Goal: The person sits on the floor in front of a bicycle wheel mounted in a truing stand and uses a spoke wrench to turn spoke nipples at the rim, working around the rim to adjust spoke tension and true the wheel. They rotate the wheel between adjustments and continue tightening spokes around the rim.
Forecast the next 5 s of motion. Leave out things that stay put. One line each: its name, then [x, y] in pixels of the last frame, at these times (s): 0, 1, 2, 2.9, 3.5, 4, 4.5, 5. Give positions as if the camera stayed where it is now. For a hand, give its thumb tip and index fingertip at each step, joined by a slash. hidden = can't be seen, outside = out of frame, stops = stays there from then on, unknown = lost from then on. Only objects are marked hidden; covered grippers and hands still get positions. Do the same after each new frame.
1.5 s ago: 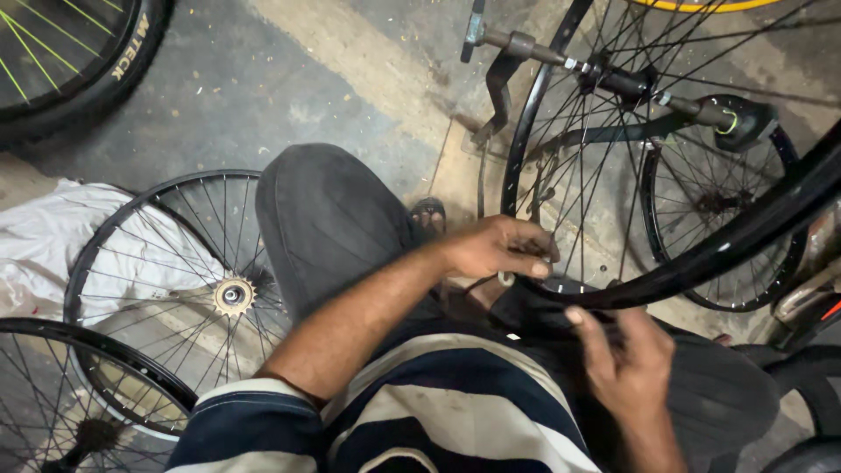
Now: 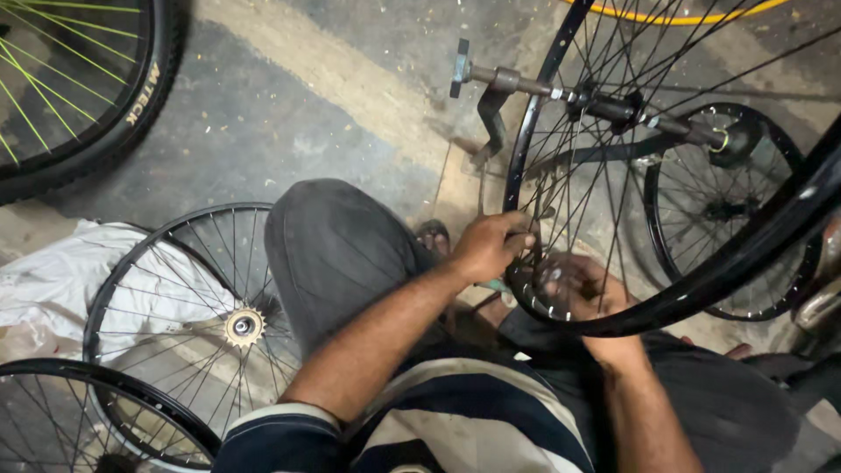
black spoked bicycle wheel: [607, 109] [604, 106] [598, 107] [611, 115] [631, 113] [627, 123] [622, 118] [608, 119]
round metal spoke wrench: [536, 269] [541, 260] [532, 263] [557, 291] [540, 271] [528, 268] [536, 280] [555, 291]
left hand: [532, 239]/[534, 226] [542, 258]/[526, 242] [527, 277]/[534, 256] [553, 300]/[576, 287] [537, 227]/[532, 207] [532, 246]/[535, 235] [530, 287]/[540, 276] [547, 294]/[571, 281]
right hand: [557, 287]/[556, 260] [526, 300]/[542, 295] [563, 318]/[574, 307] [617, 332]/[620, 325] [552, 274]/[553, 254] [522, 277]/[525, 258] [544, 304]/[549, 292] [564, 328]/[568, 317]

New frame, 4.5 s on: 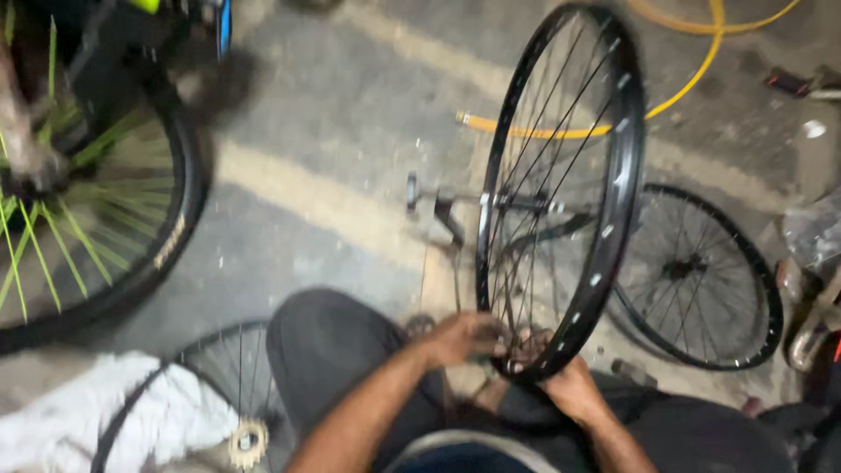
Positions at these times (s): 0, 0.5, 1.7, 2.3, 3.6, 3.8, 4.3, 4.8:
black spoked bicycle wheel: [541, 201] [525, 202] [508, 205] [514, 204] [518, 203] [517, 204] [520, 204] [531, 212]
round metal spoke wrench: [506, 344] [517, 347] [503, 341] [499, 333] [491, 335] [488, 333] [501, 343] [489, 336]
left hand: [502, 351]/[509, 340] [508, 349]/[529, 336] [496, 352]/[506, 332] [509, 338]/[493, 321] [486, 312]/[481, 306] [484, 311]/[478, 298] [500, 347]/[489, 330] [484, 315]/[478, 308]
right hand: [517, 365]/[521, 354] [534, 382]/[536, 371] [530, 372]/[538, 365] [516, 378]/[520, 370] [507, 338]/[501, 322] [496, 337]/[489, 323] [517, 350]/[506, 330] [497, 336]/[485, 319]

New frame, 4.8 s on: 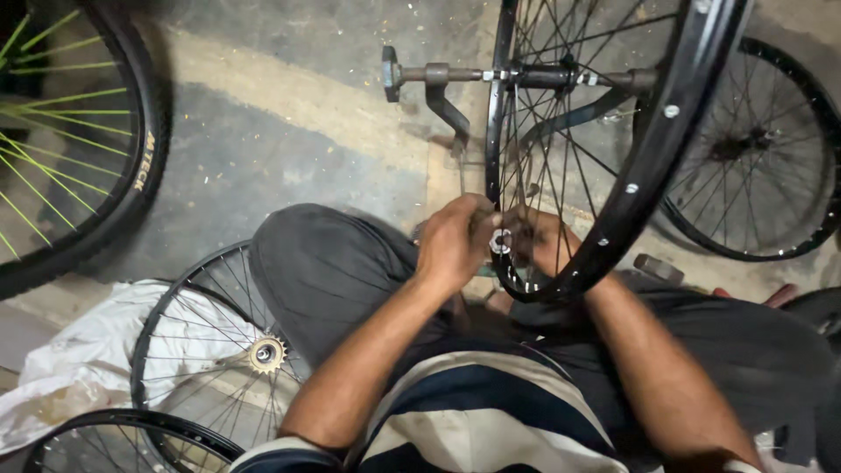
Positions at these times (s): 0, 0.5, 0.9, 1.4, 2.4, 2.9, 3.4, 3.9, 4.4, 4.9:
black spoked bicycle wheel: [559, 79] [584, 73] [572, 73] [566, 71] [528, 55] [526, 55] [526, 52] [543, 45] [551, 46] [547, 60]
round metal spoke wrench: [501, 242] [561, 228] [564, 229] [554, 232] [485, 243] [490, 246] [506, 230] [500, 250] [515, 261] [496, 235]
left hand: [494, 221]/[487, 213] [536, 300]/[536, 278] [525, 299]/[525, 279] [521, 276]/[518, 253] [497, 211]/[479, 165] [493, 205]/[474, 177] [501, 240]/[490, 222] [519, 266]/[515, 253] [490, 263]/[527, 242] [489, 238]/[483, 220]
right hand: [510, 242]/[497, 223] [568, 255]/[572, 242] [545, 240]/[541, 240] [564, 232]/[559, 227] [481, 258]/[491, 238] [495, 248]/[490, 236] [493, 276]/[502, 262] [526, 300]/[540, 300] [537, 293]/[544, 266] [507, 266]/[504, 243]

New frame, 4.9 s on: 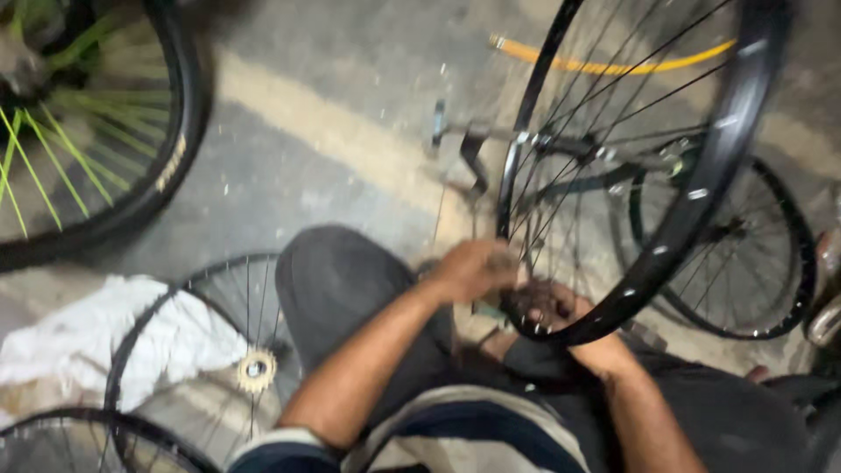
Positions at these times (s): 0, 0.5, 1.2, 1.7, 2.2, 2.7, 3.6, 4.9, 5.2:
black spoked bicycle wheel: [585, 148] [562, 137] [561, 139] [564, 140] [561, 142] [557, 142] [563, 140] stops
round metal spoke wrench: [523, 282] [518, 288] [511, 291] [523, 279] [531, 298] [519, 291] [529, 304] [509, 273] [507, 272]
left hand: [520, 284]/[513, 269] [517, 260]/[515, 249] [517, 266]/[517, 253] [524, 292]/[514, 271] [540, 318]/[543, 299] [516, 304]/[517, 283] [529, 311]/[543, 298] [517, 247]/[504, 209] [515, 248]/[503, 212]
right hand: [532, 311]/[528, 291] [522, 298]/[525, 270] [521, 289]/[516, 283] [516, 320]/[526, 313] [546, 338]/[551, 326] [543, 339]/[551, 329] [586, 339]/[591, 328] [505, 284]/[517, 269] [504, 278]/[506, 276]

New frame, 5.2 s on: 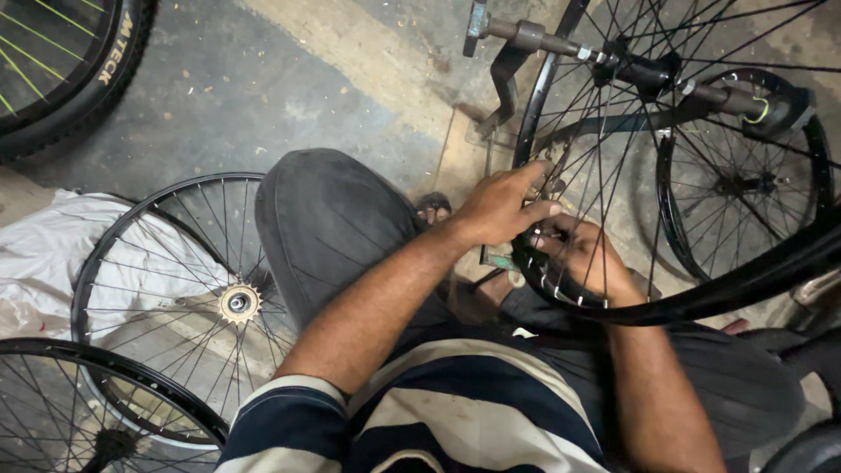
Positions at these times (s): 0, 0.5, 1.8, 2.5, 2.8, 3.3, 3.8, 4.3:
round metal spoke wrench: [539, 234] [540, 253] [533, 238] [539, 247] [539, 250] [536, 235] [536, 238] [537, 242]
left hand: [554, 209]/[542, 162] [564, 221]/[557, 177] [547, 187]/[543, 143] [550, 189]/[546, 147] [583, 207]/[566, 173] [565, 192]/[555, 147] [566, 197]/[557, 151] [573, 212]/[565, 172]
right hand: [534, 240]/[536, 237] [535, 257]/[552, 249] [547, 235]/[535, 225] [538, 251]/[555, 245] [535, 254]/[539, 237] [543, 234]/[543, 212] [540, 243]/[539, 231] [543, 261]/[530, 248]

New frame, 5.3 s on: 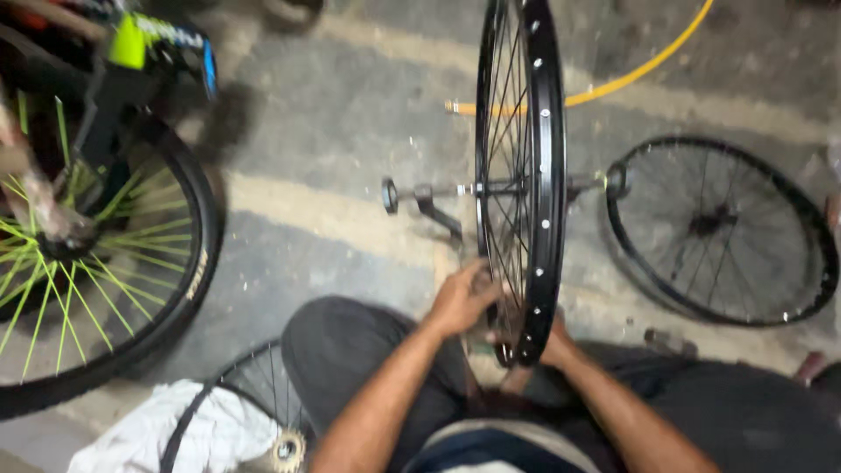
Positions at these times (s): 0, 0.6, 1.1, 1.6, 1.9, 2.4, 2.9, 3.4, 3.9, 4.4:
round metal spoke wrench: hidden hidden [549, 291] [544, 304] stops
left hand: [505, 286]/[493, 261] [552, 336]/[525, 303] [510, 363]/[510, 343] [509, 365]/[504, 348] [512, 369]/[506, 345] [533, 358]/[516, 340] [506, 367]/[502, 345] [508, 368]/[507, 345] [518, 376]/[515, 352] [508, 374]/[507, 352]
right hand: [487, 336]/[503, 286] [499, 314]/[494, 298] [557, 300]/[555, 290] [536, 310]/[536, 306] [524, 316]/[526, 314] [521, 312]/[528, 324] [522, 312]/[525, 323] [521, 323]/[515, 310] [521, 310]/[523, 318] [521, 317]/[522, 328]

